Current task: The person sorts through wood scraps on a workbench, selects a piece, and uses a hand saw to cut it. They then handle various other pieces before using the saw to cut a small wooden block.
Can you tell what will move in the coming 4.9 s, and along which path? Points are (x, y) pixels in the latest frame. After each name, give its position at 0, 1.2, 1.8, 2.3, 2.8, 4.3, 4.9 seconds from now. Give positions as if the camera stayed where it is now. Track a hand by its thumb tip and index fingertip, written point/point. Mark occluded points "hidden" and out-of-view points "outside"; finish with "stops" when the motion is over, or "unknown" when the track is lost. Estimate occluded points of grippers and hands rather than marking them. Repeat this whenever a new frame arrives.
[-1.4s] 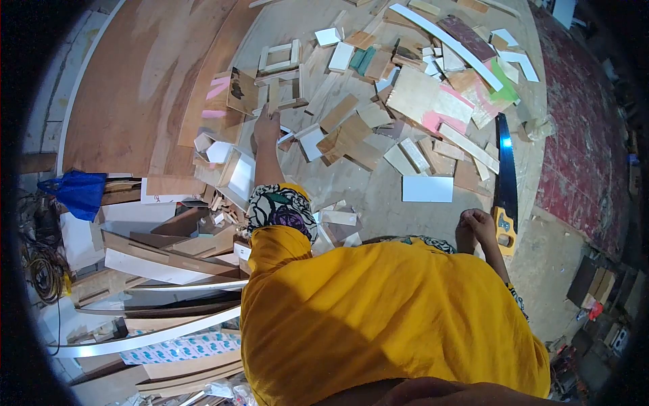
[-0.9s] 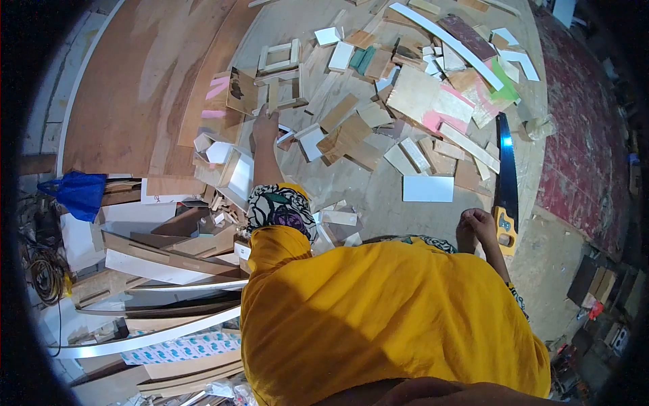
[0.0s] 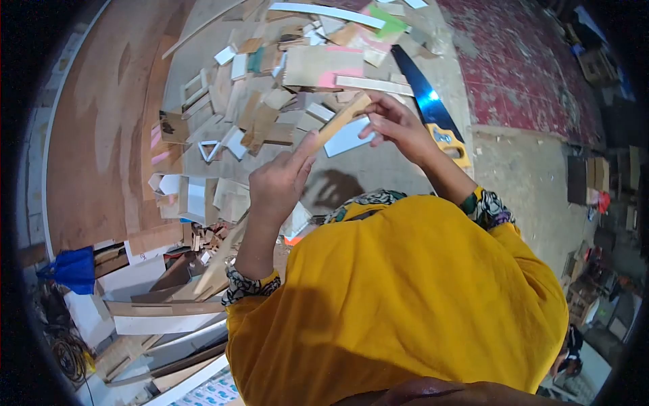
hand saw with yellow handle: (431, 107) (431, 107) (431, 107) (429, 110) (500, 185) (440, 216) (438, 215)
long pale wooden strip: (284, 171) (347, 180) (328, 162) (350, 163) (374, 168) (379, 170) (382, 171)
left hand: (307, 161)/(312, 135) (418, 179)/(428, 168) (407, 156)/(396, 140) (422, 159)/(417, 149) (442, 196)/(438, 188) (427, 175)/(430, 165) (431, 178)/(434, 166)
right hand: (372, 118)/(361, 102) (464, 171)/(462, 168) (457, 147)/(455, 141) (444, 163)/(446, 155) (486, 242)/(490, 230) (433, 270)/(438, 265) (425, 269)/(432, 265)

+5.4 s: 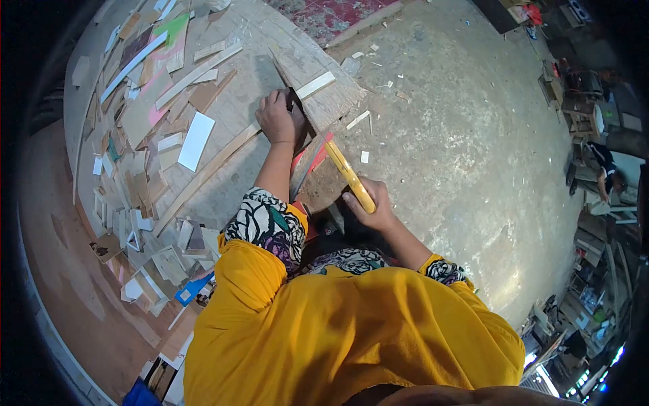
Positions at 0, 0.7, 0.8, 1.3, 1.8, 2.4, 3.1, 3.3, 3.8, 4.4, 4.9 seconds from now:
hand saw with yellow handle: (321, 135) (322, 128) (319, 127) (305, 103) (303, 104) (326, 135) (324, 128) (325, 134) (333, 148) (345, 154) (344, 158)
right hand: (347, 197)/(355, 195) (351, 192)/(356, 186) (348, 192)/(357, 191) (333, 166)/(339, 162) (328, 168)/(338, 164) (353, 198)/(360, 198) (351, 187)/(357, 187) (356, 197)/(362, 198) (361, 211)/(368, 212) (373, 214)/(382, 216) (371, 217)/(378, 218)

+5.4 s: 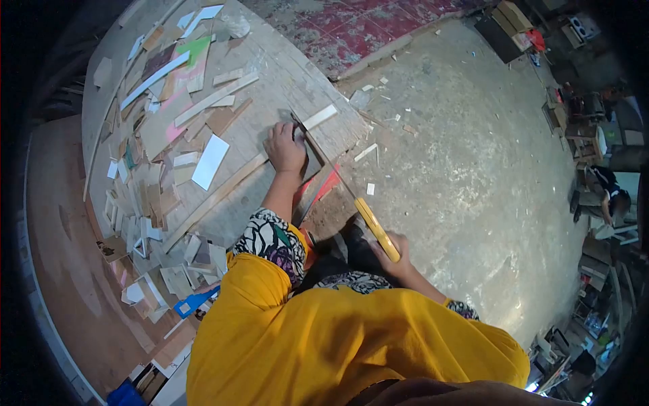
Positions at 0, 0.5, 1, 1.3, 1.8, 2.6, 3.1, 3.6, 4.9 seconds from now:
hand saw with yellow handle: (345, 185) (344, 184) (315, 148) (331, 175) (342, 185) (331, 170) (330, 159) (332, 165) (354, 122)
right hand: (370, 242)/(377, 244) (374, 242)/(380, 240) (339, 201)/(345, 201) (354, 234)/(360, 234) (363, 244)/(367, 243) (349, 225)/(348, 217) (352, 217)/(354, 211) (356, 224)/(362, 224) (376, 188)/(382, 186)

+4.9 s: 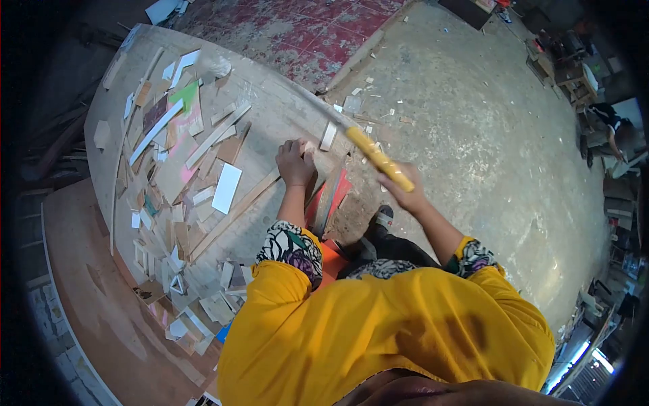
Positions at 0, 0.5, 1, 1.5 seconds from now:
hand saw with yellow handle: (342, 126) (418, 175) (376, 137) (250, 137)
short pale wooden block: (329, 136) (329, 136) (305, 121) (221, 189)
left hand: (308, 152)/(304, 143) (314, 147)/(304, 140) (311, 132)/(303, 130) (229, 194)/(233, 192)
right hand: (376, 179)/(382, 176) (444, 225)/(449, 223) (411, 188)/(421, 189) (292, 165)/(291, 154)

